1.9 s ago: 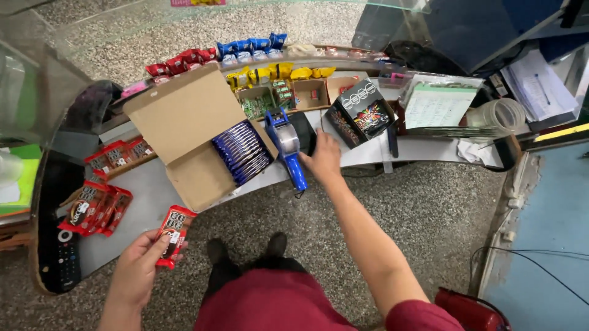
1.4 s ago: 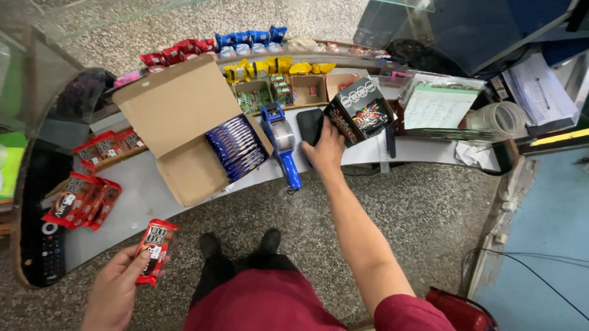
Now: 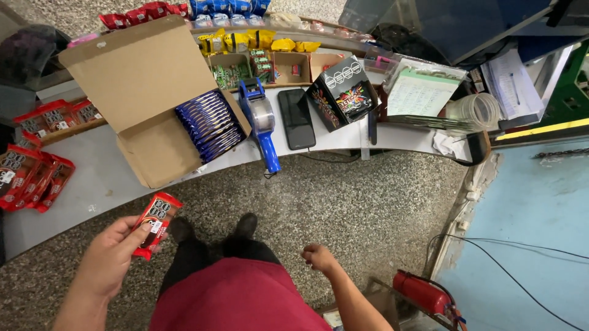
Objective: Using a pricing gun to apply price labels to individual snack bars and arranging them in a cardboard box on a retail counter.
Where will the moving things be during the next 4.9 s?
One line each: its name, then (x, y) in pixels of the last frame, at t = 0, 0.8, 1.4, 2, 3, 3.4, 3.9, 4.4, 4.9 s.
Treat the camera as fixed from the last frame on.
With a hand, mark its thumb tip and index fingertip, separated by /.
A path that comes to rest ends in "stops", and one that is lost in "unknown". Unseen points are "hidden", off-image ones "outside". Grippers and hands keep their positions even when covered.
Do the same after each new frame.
red chocolate bar: (156, 224) (160, 225) (159, 224) (154, 233) (21, 173) (27, 174) hidden hidden hidden
stack of red chocolate bars: (33, 179) (33, 179) (33, 179) (33, 179) (26, 181) (27, 174) (49, 185) (58, 185) (20, 188)
left hand: (147, 227)/(155, 222) (151, 227)/(158, 222) (152, 227)/(158, 221) (144, 230)/(151, 228) (2, 172)/outside (26, 171)/(17, 159) (45, 183)/(37, 169) (41, 179)/(47, 170) outside/(4, 174)
right hand: (303, 254)/(302, 254) (308, 259)/(305, 258) (310, 259)/(305, 258) (288, 250)/(286, 246) (19, 180)/(38, 192) (17, 193)/(61, 197) (21, 190)/(59, 193) (31, 188)/(75, 173) outside/(26, 168)

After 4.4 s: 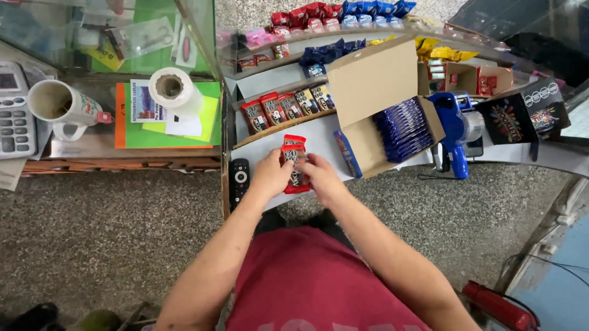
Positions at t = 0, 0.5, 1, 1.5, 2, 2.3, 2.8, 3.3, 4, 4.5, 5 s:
stack of red chocolate bars: (294, 165) (290, 166) (321, 229) (311, 207) (263, 201) (245, 211) (238, 212) (234, 220) (239, 216) (239, 217) (231, 210)
red chocolate bar: (291, 106) (291, 106) (291, 106) (291, 106) (291, 106) (286, 106) (278, 107) (292, 108) (298, 108) (294, 108) (301, 105)
left hand: (295, 160)/(285, 152) (282, 160)/(275, 153) (310, 191)/(318, 190) (307, 193)/(298, 161) (254, 188)/(252, 171) (230, 199)/(228, 184) (221, 201)/(220, 186) (216, 208)/(214, 192) (222, 205)/(222, 188) (223, 203)/(224, 187) (201, 195)/(218, 177)
right hand: (294, 167)/(303, 156) (281, 163)/(290, 151) (325, 206)/(313, 197) (306, 189)/(315, 169) (293, 124)/(297, 115) (259, 116)/(277, 116) (258, 112)/(274, 111) (279, 101)/(295, 100) (305, 104)/(301, 102) (288, 115)/(301, 110) (298, 113)/(311, 96)

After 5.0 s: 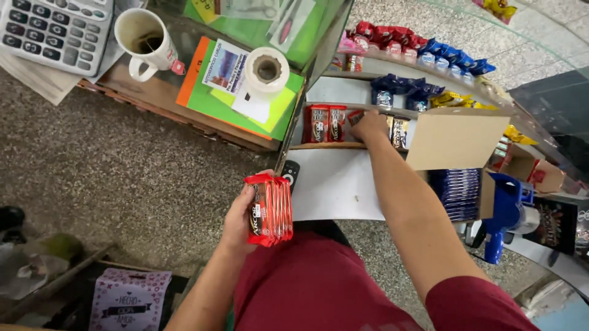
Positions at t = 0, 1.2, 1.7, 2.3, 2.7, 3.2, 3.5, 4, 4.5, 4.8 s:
stack of red chocolate bars: (269, 210) (270, 217) (276, 217) (276, 223) (275, 223) (277, 221) (276, 224) (277, 227) (293, 193) (317, 186)
red chocolate bar: (356, 122) (359, 123) (359, 122) (359, 123) (353, 124) (352, 123) (349, 124) (348, 125) (373, 123) (318, 179)
left hand: (252, 188)/(270, 173) (258, 196)/(274, 180) (265, 196)/(280, 182) (266, 201)/(280, 186) (266, 201)/(278, 187) (268, 201)/(281, 187) (266, 203)/(279, 189) (267, 205)/(281, 190) (285, 172)/(291, 159) (307, 156)/(315, 153)
right hand: (354, 132)/(372, 119) (347, 122)/(367, 124) (354, 116)/(370, 115) (357, 110)/(377, 112) (366, 129)/(362, 115) (359, 117)/(361, 112) (365, 124)/(364, 118) (361, 128)/(358, 120) (397, 107)/(401, 105) (333, 158)/(338, 149)

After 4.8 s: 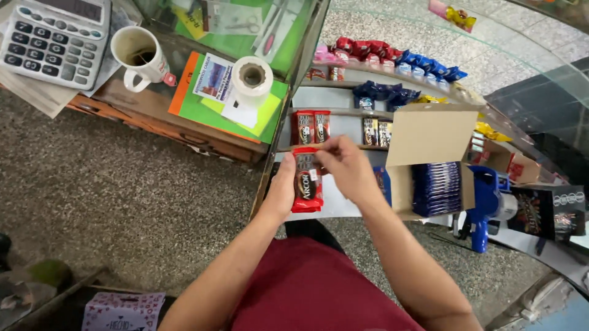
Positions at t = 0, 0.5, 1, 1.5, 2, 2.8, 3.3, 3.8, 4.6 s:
stack of red chocolate bars: (306, 182) (318, 171) (320, 170) (318, 173) (279, 190) (275, 195) (302, 163) (341, 178) (361, 133)
red chocolate bar: (307, 177) (328, 170) (338, 169) (336, 173) (350, 118) (339, 129) stops
left hand: (295, 152)/(303, 153) (311, 163)/(300, 138) (326, 166)/(304, 139) (310, 158)/(296, 139) (265, 178)/(269, 157) (263, 184)/(270, 163) (295, 151)/(296, 135) (339, 173)/(341, 153) (365, 122)/(366, 125)
right hand: (320, 156)/(324, 148) (325, 174)/(319, 166) (337, 173)/(329, 165) (336, 174)/(333, 164) (348, 121)/(354, 113) (340, 134)/(341, 133) (342, 142)/(338, 136) (348, 189)/(349, 163) (382, 236)/(383, 222)

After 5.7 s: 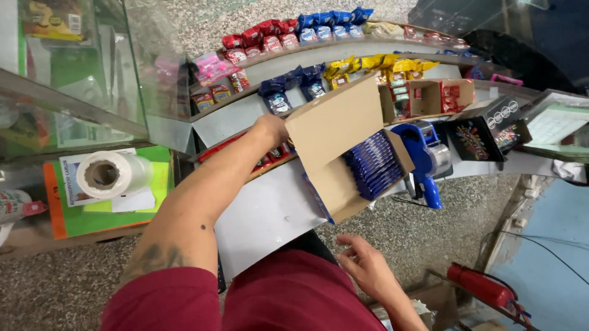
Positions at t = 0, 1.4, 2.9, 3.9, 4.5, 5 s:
blue pricing gun: (425, 158) (420, 162) (450, 217) (448, 223) (448, 219) (440, 220)
stack of blue and cream chocolate bars: (377, 177) (377, 177) (402, 182) (333, 196) (339, 181) (341, 183)
blue and cream chocolate bar: hidden hidden (407, 184) (334, 195) (339, 180) (340, 182)
left hand: (283, 131)/(282, 136) (367, 222)/(369, 211) (412, 191)/(391, 162) (339, 201)/(323, 189) (351, 197)/(325, 192) (348, 194)/(325, 196)
right hand: (339, 258)/(337, 241) (415, 188)/(422, 187) (454, 252)/(463, 262) (456, 259)/(449, 256) (454, 257)/(449, 258) (450, 259)/(443, 256)

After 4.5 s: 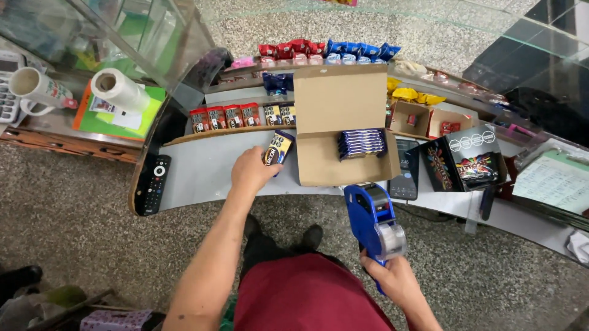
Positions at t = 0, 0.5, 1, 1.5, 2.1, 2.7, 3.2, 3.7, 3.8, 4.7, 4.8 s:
blue pricing gun: (375, 222) (363, 218) (373, 212) (327, 201) (268, 187) (247, 192) (270, 176) (251, 174) (252, 187) (343, 225) (345, 224)
blue and cream chocolate bar: (277, 148) (278, 150) (283, 146) (246, 157) (198, 155) (184, 148) (211, 152) (200, 148) (202, 152) (199, 162) (199, 162)
left hand: (282, 166)/(264, 157) (280, 163)/(261, 159) (285, 162)/(269, 150) (229, 149)/(228, 146) (173, 161)/(179, 156) (160, 152)/(171, 145) (186, 156)/(196, 147) (177, 154)/(187, 146) (174, 154)/(185, 147) (260, 161)/(246, 156) (278, 165)/(258, 157)
right hand: (364, 259)/(362, 262) (357, 257)/(354, 256) (362, 251)/(363, 247) unknown

